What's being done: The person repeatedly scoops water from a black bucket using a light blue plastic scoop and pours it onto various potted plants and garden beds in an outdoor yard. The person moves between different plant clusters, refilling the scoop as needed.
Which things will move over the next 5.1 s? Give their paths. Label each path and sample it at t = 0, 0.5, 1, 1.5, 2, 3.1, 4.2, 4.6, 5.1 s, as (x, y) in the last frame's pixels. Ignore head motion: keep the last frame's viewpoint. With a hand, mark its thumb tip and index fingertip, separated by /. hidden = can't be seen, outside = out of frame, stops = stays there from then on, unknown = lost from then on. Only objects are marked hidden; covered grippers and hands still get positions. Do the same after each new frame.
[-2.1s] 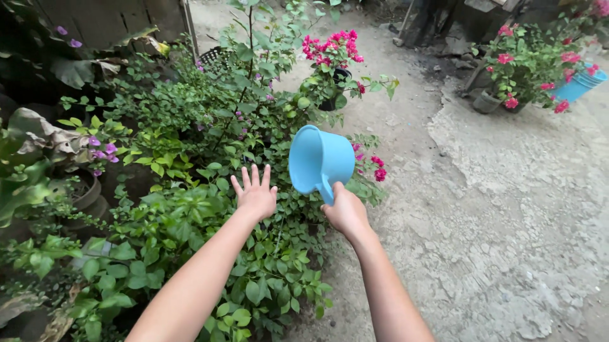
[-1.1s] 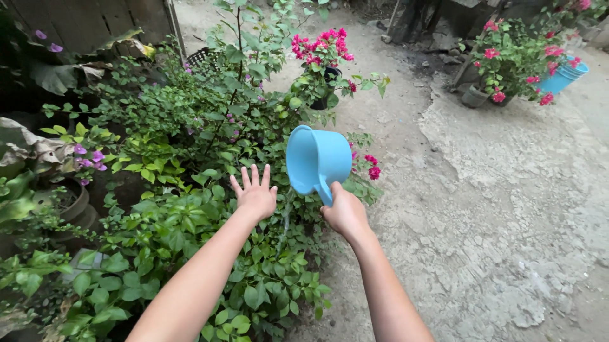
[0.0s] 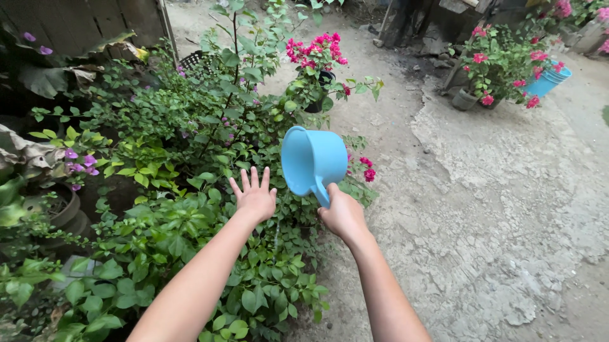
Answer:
light blue plastic scoop: (314, 161) (309, 162) (316, 163) (327, 158) (334, 144) (326, 96) (350, 98) (377, 125) (400, 129)
left hand: (274, 189)/(267, 171) (272, 188)/(265, 169) (279, 185)/(272, 167) (288, 180)/(283, 162) (297, 172)/(292, 156) (296, 139)/(287, 127) (297, 140)/(288, 126) (322, 144)/(315, 130) (350, 143)/(342, 129)
right hand: (318, 212)/(327, 200) (315, 212)/(324, 201) (321, 212)/(330, 200) (329, 205)/(337, 194) (337, 188)/(344, 177) (335, 139)/(337, 131) (348, 142)/(353, 135) (370, 165)/(376, 161) (398, 166)/(402, 162)

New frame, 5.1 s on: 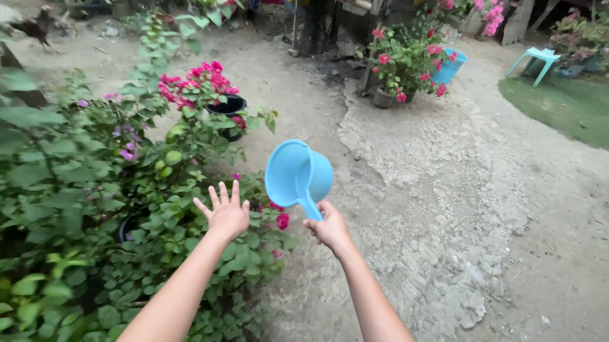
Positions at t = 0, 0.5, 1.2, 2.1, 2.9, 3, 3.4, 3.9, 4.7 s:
light blue plastic scoop: (299, 175) (307, 149) (306, 99) (272, 59) (232, 44) (229, 42) (217, 45) (212, 59) (204, 94)
left hand: (246, 202)/(234, 184) (267, 183)/(254, 168) (278, 125)/(268, 114) (259, 96)/(247, 90) (223, 74)/(212, 71) (220, 73)/(210, 71) (216, 73)/(204, 72) (214, 79)/(205, 81) (204, 95)/(193, 94)
right hand: (306, 223)/(311, 216) (320, 190)/(323, 183) (317, 131)/(320, 127) (288, 81)/(288, 78) (247, 58)/(247, 58) (244, 56)/(244, 55) (231, 53)/(233, 54) (228, 65)/(227, 64) (216, 93)/(213, 96)

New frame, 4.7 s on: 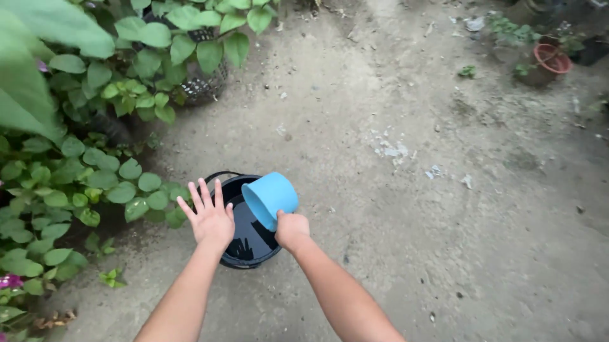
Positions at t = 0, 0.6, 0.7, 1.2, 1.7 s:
light blue plastic scoop: (270, 199) (253, 203) (251, 205) (260, 211) (259, 203)
left hand: (231, 205)/(217, 181) (234, 205)/(221, 184) (235, 205)/(222, 184) (240, 210)/(226, 187) (242, 211)/(227, 183)
right hand: (282, 226)/(282, 219) (261, 224)/(262, 224) (256, 225)/(257, 228) (262, 229)/(274, 230) (264, 234)/(280, 232)

